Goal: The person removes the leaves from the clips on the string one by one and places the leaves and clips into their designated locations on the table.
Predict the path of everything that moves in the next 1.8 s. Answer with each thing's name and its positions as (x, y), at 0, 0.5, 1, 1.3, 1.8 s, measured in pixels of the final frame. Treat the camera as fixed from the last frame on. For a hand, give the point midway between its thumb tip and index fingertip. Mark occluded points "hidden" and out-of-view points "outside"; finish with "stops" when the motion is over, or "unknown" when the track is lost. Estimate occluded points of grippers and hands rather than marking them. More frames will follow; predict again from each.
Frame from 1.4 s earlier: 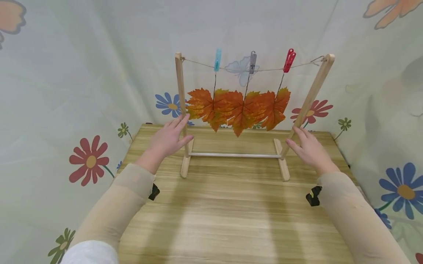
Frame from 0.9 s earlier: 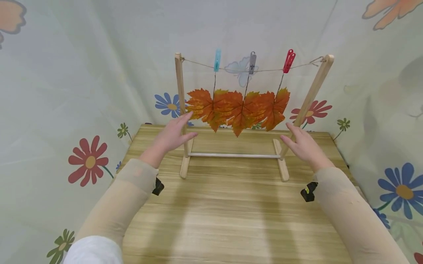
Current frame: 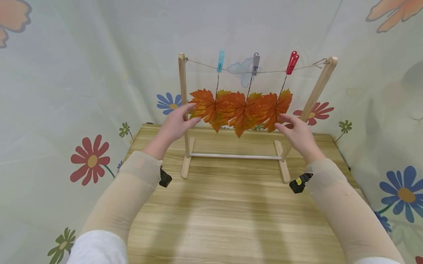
left hand: (194, 111) (194, 105) (198, 97) (199, 94) (199, 87)
right hand: (270, 120) (263, 113) (257, 110) (253, 109) (245, 105)

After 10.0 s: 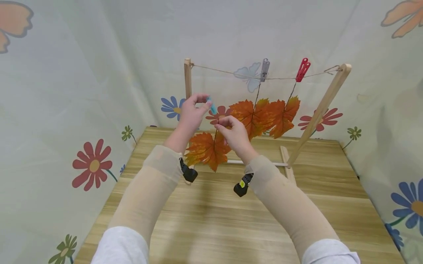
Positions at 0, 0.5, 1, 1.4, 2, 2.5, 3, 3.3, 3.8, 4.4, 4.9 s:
light blue clothespin: (213, 107) (213, 118) (214, 128) (214, 134) (214, 139) (213, 144) (211, 149) (210, 151) (208, 155) (209, 161) (209, 168)
orange maple leaf: (210, 150) (215, 158) (222, 162) (226, 165) (236, 169) (245, 171) (251, 174) (255, 176) (259, 180) (261, 184) (261, 187)
left hand: (205, 100) (207, 112) (207, 121) (207, 127) (206, 133) (206, 137) (204, 142) (202, 143) (201, 148) (201, 157) (201, 165)
right hand: (211, 124) (216, 132) (223, 138) (226, 142) (240, 147) (252, 150) (260, 154) (265, 156) (272, 162) (276, 167) (278, 170)

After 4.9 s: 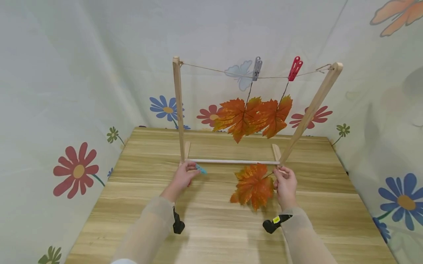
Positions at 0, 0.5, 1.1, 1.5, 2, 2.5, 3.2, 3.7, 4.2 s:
light blue clothespin: (201, 169) (202, 175) (203, 180) stops
orange maple leaf: (254, 186) (254, 188) (257, 192) (255, 194) (255, 196) stops
left hand: (193, 167) (193, 171) (194, 176) (193, 178) (191, 179) (191, 179) (190, 179) (190, 177) (190, 174)
right hand: (270, 168) (271, 171) (276, 176) (274, 178) (273, 181) stops

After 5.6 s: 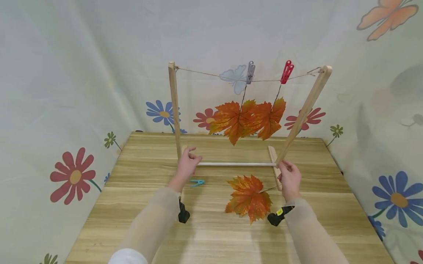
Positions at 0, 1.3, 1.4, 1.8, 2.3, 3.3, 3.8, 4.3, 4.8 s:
left hand: (193, 151) (191, 128) (191, 127) (194, 123) (195, 116) (200, 103) (205, 96) (209, 92) (214, 83)
right hand: (273, 161) (280, 139) (281, 138) (284, 133) (281, 126) (274, 113) (268, 106) (254, 103) (245, 99)

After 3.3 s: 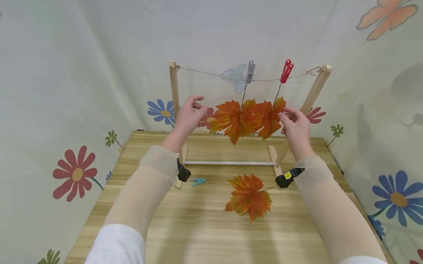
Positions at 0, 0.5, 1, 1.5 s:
left hand: (201, 102) (205, 96) (210, 92) (214, 82)
right hand: (274, 112) (267, 105) (254, 102) (245, 98)

